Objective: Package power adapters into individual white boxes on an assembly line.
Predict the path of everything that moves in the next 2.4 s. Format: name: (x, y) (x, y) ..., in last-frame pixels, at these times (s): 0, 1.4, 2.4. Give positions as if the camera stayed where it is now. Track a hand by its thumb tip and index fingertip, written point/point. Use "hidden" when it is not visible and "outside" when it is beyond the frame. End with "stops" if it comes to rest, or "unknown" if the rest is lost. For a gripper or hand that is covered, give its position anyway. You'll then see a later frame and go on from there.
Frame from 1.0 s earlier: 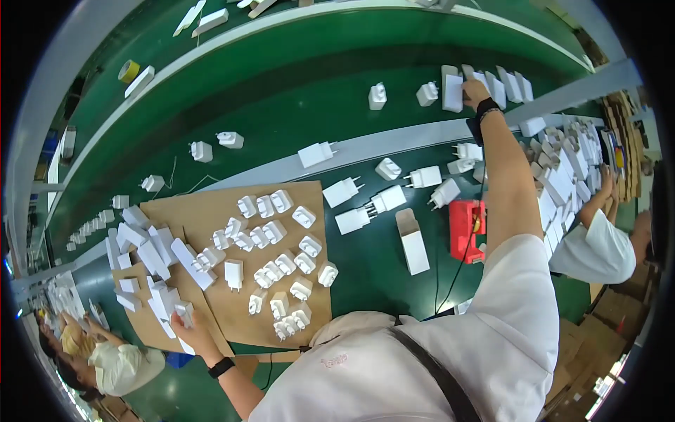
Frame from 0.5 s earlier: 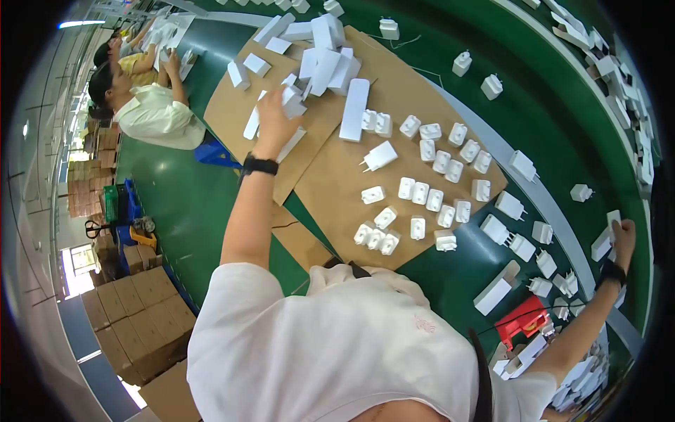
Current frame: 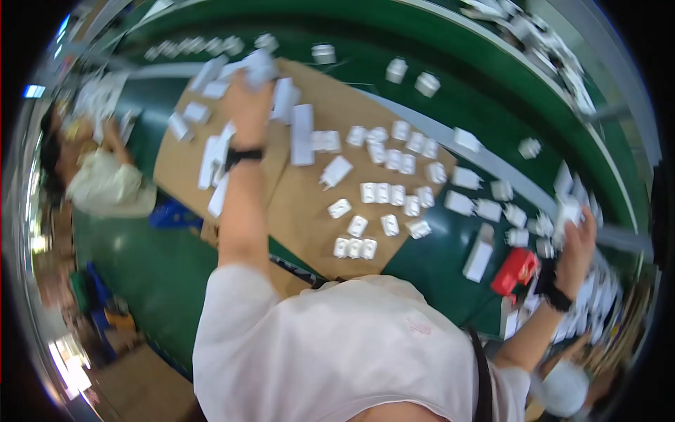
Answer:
white open-flap packaging box: (568, 214) (420, 204) (511, 132)
small white folded cardboard insert: (258, 69) (472, 214) hidden
left hand: (269, 88)/(246, 79) (419, 239)/(417, 205) (291, 133)/(265, 129)
right hand: (571, 222)/(580, 203) (493, 226)/(494, 218) (537, 128)/(543, 131)

